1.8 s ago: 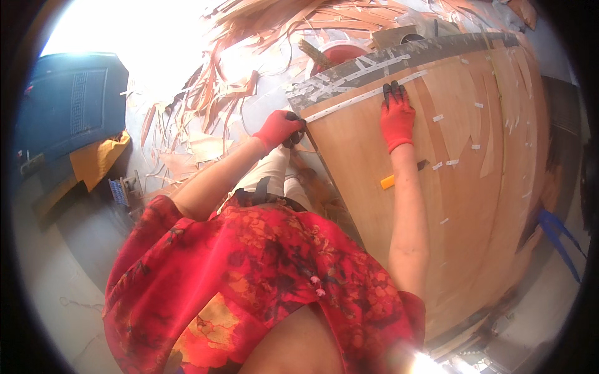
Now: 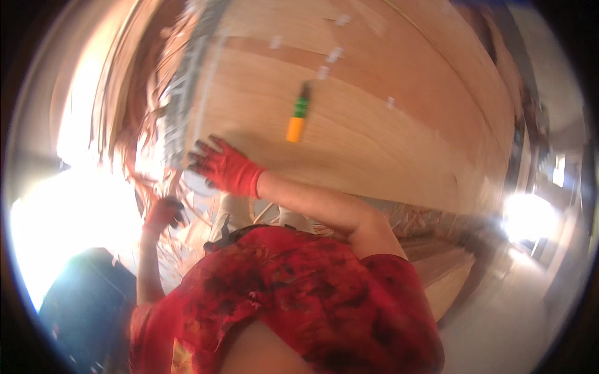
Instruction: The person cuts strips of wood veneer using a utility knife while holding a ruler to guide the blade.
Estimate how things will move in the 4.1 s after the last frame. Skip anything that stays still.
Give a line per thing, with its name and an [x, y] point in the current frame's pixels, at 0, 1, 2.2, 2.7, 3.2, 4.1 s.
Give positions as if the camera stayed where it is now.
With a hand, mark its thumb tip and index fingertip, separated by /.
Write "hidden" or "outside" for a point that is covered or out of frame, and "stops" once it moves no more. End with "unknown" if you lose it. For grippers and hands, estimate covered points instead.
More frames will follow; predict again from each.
white paper tape strip: hidden [428, 181] [407, 199] [440, 190] [430, 188] [425, 197]
left hand: [179, 207]/[181, 209] [432, 183]/[429, 185] [410, 191]/[407, 193] [447, 178]/[445, 179] [431, 192]/[430, 193] [428, 195]/[426, 197]
right hand: [212, 183]/[196, 165] [450, 196]/[460, 188] [433, 176]/[426, 171] [455, 178]/[459, 170] [445, 175]/[443, 169] [439, 191]/[441, 183]

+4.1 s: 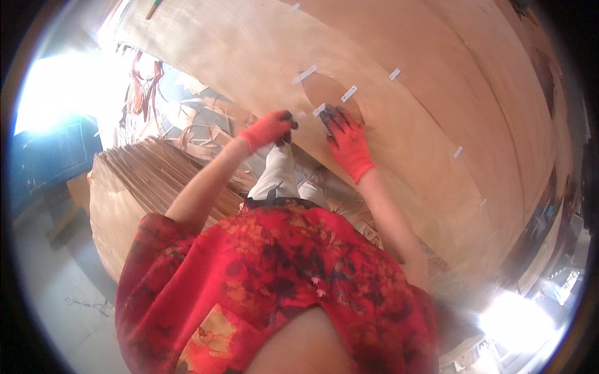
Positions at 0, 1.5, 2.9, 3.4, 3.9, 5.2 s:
white paper tape strip: [289, 126] [203, 119] [333, 148] [316, 158] [242, 75] [148, 187]
left hand: [294, 124]/[294, 129] [233, 129]/[233, 131] [323, 150]/[325, 152] [306, 158]/[314, 156] [228, 79]/[242, 73] [148, 147]/[150, 144]
right hand: [333, 137]/[329, 113] [349, 140]/[340, 124] [364, 221]/[372, 213] [326, 175]/[334, 150] [243, 68]/[245, 62] [169, 31]/[168, 23]

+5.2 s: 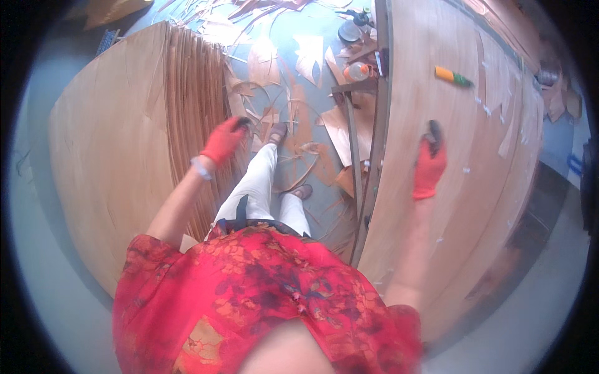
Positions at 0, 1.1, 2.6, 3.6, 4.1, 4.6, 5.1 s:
yellow and green utility knife: [453, 77] [349, 86] [236, 35] [316, 93] [320, 278] [296, 353] [293, 370]
white paper tape strip: [202, 169] [142, 124] hidden [151, 76] [212, 193] [328, 325] [336, 341]
notched wood veneer strip: hidden [244, 34] [216, 26] [288, 20] [338, 227] [318, 344] [307, 360]
left hand: [244, 127]/[247, 122] [153, 70]/[139, 63] [154, 84]/[136, 76] [164, 37]/[152, 38] [215, 15]/[212, 3] [321, 334]/[333, 334] [323, 348]/[324, 348]
right hand: [426, 138]/[434, 125] [349, 92]/[357, 88] [240, 38]/[235, 34] [329, 107]/[325, 82] [323, 280]/[330, 267] [298, 351]/[305, 348] [294, 372]/[300, 372]

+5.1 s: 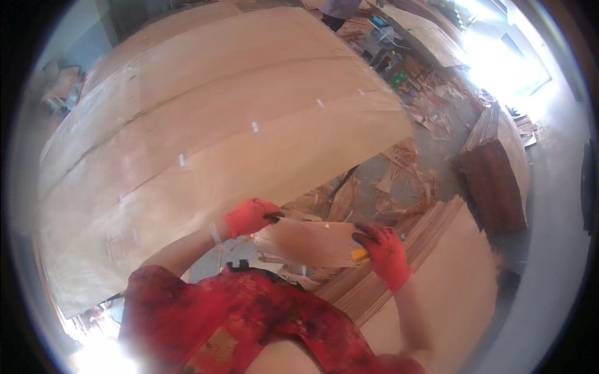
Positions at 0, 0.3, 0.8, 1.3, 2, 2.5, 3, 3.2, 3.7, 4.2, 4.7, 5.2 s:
yellow and green utility knife: [360, 254] [451, 203] [438, 145] [435, 109] [443, 82] [414, 72] [378, 71] [383, 77] [358, 38] [302, 10] [346, 63] [363, 53]
white paper tape strip: [215, 234] [282, 168] [395, 128] [401, 124] [409, 115] [415, 108] [407, 99] [416, 92] [419, 112] [426, 127] [414, 106] [402, 87]
notched wood veneer strip: [309, 242] [390, 139] [441, 108] [420, 83] [410, 79] [387, 63] [374, 75] [376, 75] [376, 63] [354, 112] [356, 90] [361, 59]
taped wood veneer scrap: hidden hidden hidden hidden hidden hidden hidden hidden [369, 49] [289, 12] [313, 21] [313, 21]
pointed wood veneer scrap: hidden hidden hidden hidden hidden hidden [374, 66] [385, 61] [386, 72] [379, 70] [371, 67] [362, 64]
left hand: [278, 217]/[285, 211] [340, 154]/[341, 151] [417, 122]/[415, 122] [410, 105]/[407, 104] [399, 93]/[395, 91] [399, 87]/[391, 85] [394, 84]/[384, 84] [399, 79]/[389, 79] [393, 97]/[388, 96] [389, 115]/[381, 118] [380, 93]/[372, 95] [371, 70]/[365, 71]
right hand: [377, 240]/[367, 226] [440, 197]/[444, 187] [433, 143]/[430, 141] [430, 109]/[430, 109] [443, 86]/[440, 85] [414, 74]/[408, 73] [379, 73]/[373, 76] [386, 78]/[385, 82] [360, 40]/[355, 39] [303, 15]/[299, 11] [347, 61]/[338, 57] [367, 56]/[362, 58]

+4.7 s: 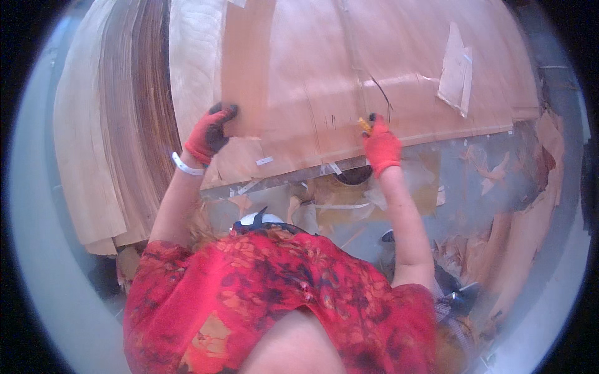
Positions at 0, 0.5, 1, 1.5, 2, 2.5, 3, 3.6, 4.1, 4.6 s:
yellow and green utility knife: [366, 126] [360, 138] [372, 157] [382, 174] [419, 192] [431, 119] [407, 158] [412, 161] [429, 153] [411, 155]
white paper tape strip: [186, 166] [241, 177] [261, 150] [248, 122] [138, 117] [150, 154] [293, 127] [304, 100] [293, 80] [314, 99]
notched wood veneer strip: [246, 67] [313, 94] [342, 134] [358, 150] [401, 152] [399, 106] [382, 99] [387, 105] [402, 90] [382, 101]
pointed wood veneer scrap: [292, 114] [292, 85] [337, 78] [360, 108] [189, 35] [167, 68] [150, 104] hidden hidden hidden
left hand: [230, 110]/[240, 102] [299, 127]/[308, 122] [312, 107]/[306, 74] [294, 75]/[302, 72] [158, 61]/[158, 54] [176, 110]/[168, 92] [346, 103]/[362, 83] [357, 93]/[368, 76] [359, 43]/[372, 29] [363, 86]/[375, 69]
right hand: [370, 131]/[380, 116] [344, 137]/[348, 133] [358, 164]/[357, 154] [368, 186]/[364, 173] [410, 200]/[407, 188] [435, 130]/[438, 125] [396, 151]/[404, 147] [406, 150]/[402, 155] [424, 143]/[418, 148] [400, 145]/[398, 149]

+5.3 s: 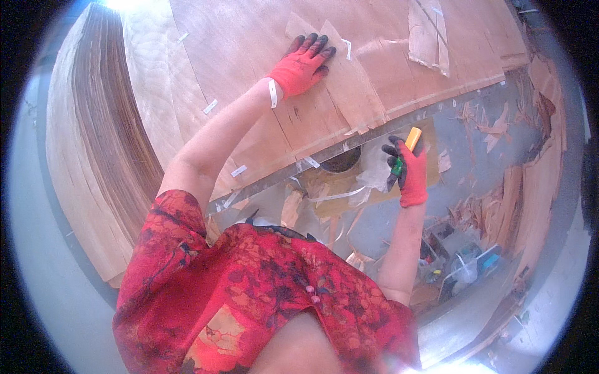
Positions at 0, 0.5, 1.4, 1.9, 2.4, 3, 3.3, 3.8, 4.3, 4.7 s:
yellow and green utility knife: [407, 150] [403, 127] [327, 60] [346, 91] [397, 115] [338, 50] [356, 63] [370, 117] [397, 112] [328, 128]
white paper tape strip: [272, 93] [274, 92] [271, 92] [275, 92] [282, 94] [285, 96] [284, 95] [285, 87] [293, 86] [288, 89]
notched wood veneer strip: [344, 82] [344, 82] [344, 82] [344, 82] [344, 82] [344, 82] [344, 82] [344, 82] [344, 82] [323, 76]
left hand: [324, 68]/[331, 47] [320, 62]/[328, 44] [310, 54]/[313, 31] [318, 57]/[320, 40] [332, 63]/[317, 33] [334, 66]/[318, 30] [335, 64]/[322, 35] [333, 62]/[323, 35] [338, 62]/[331, 30] [336, 65]/[324, 33]
right hand: [400, 139]/[404, 130] [404, 137]/[401, 106] [323, 73]/[333, 52] [355, 105]/[352, 87] [408, 128]/[398, 105] [358, 59]/[335, 46] [375, 76]/[354, 59] [370, 139]/[374, 116] [389, 121]/[410, 104] [330, 141]/[338, 119]

